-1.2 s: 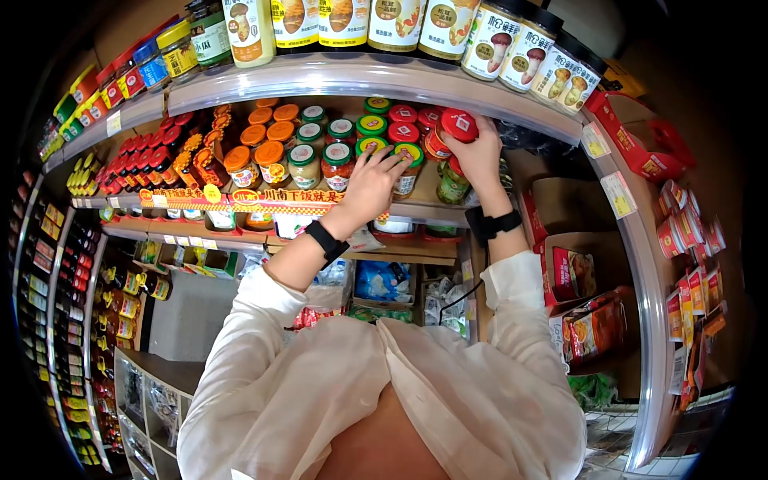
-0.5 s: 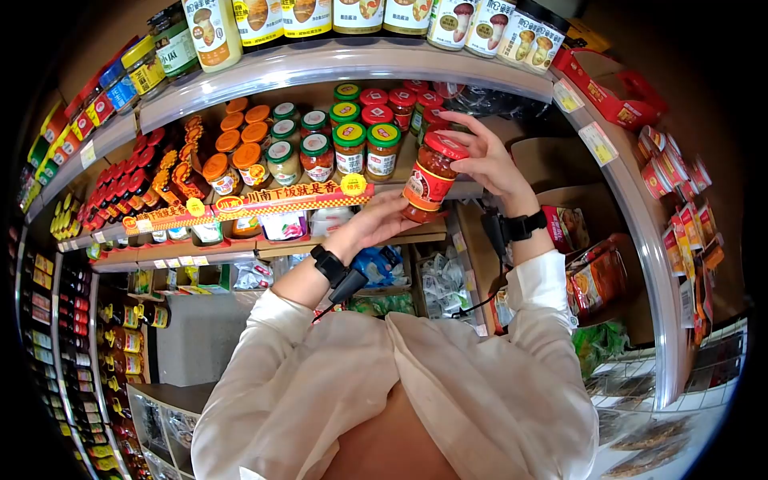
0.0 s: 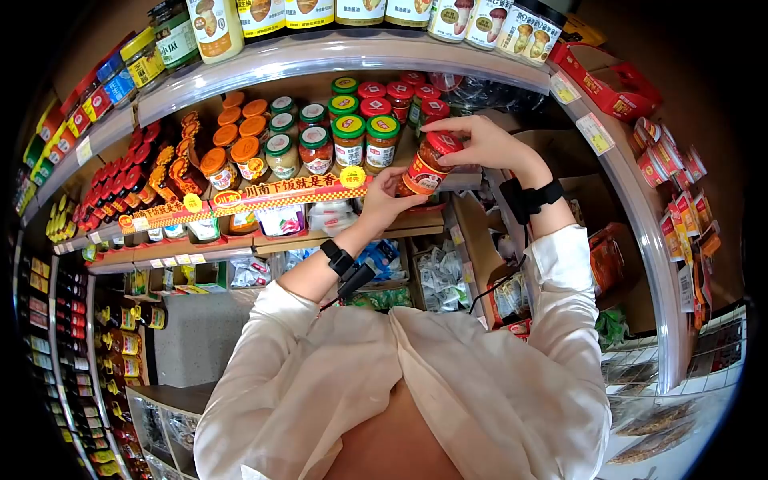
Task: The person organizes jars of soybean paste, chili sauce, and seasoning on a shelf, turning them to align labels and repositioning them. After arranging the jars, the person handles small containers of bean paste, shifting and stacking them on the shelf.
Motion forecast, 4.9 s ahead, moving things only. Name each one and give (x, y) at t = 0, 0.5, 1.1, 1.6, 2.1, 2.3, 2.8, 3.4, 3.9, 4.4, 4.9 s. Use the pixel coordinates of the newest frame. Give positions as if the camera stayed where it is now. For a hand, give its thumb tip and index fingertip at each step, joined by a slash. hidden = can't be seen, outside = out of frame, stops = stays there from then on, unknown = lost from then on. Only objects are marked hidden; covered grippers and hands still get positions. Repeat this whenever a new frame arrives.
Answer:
red-lidded jar of red chili sauce: (431, 163) (419, 138) (415, 135) (409, 137) stops
left hand: (424, 193)/(411, 164) (379, 133)/(378, 107) (383, 141)/(379, 114) (381, 142)/(377, 118) (376, 141)/(376, 114) (365, 139)/(364, 121) (328, 175)/(330, 163) (345, 168)/(347, 156) (362, 155)/(374, 129) (358, 157)/(380, 127) (356, 157)/(380, 126)
right hand: (443, 157)/(424, 125) (423, 137)/(412, 106) (413, 135)/(403, 108) (409, 140)/(399, 113) (408, 128)/(401, 106) (409, 87)/(409, 74) (397, 95)/(394, 76) (412, 112)/(394, 92) (400, 105)/(396, 89) (402, 112)/(393, 94) (397, 104)/(401, 91)

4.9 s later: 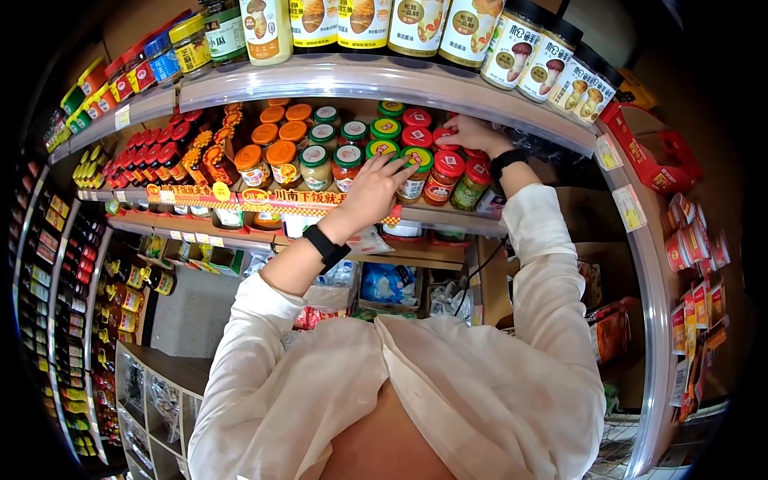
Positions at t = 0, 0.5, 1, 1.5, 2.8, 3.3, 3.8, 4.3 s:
left hand: (388, 186)/(418, 160) (387, 186)/(414, 159) (368, 176)/(383, 155) (364, 173)/(376, 150) (386, 167)/(386, 139) (386, 165)/(382, 138) (345, 277)/(341, 275) (454, 243)/(465, 209)
right hand: (440, 138)/(446, 124) (439, 137)/(439, 121) (407, 141)/(406, 122) (406, 133)/(412, 117) (408, 174)/(411, 144) (414, 169)/(422, 143) (445, 280)/(444, 277) (471, 172)/(484, 157)

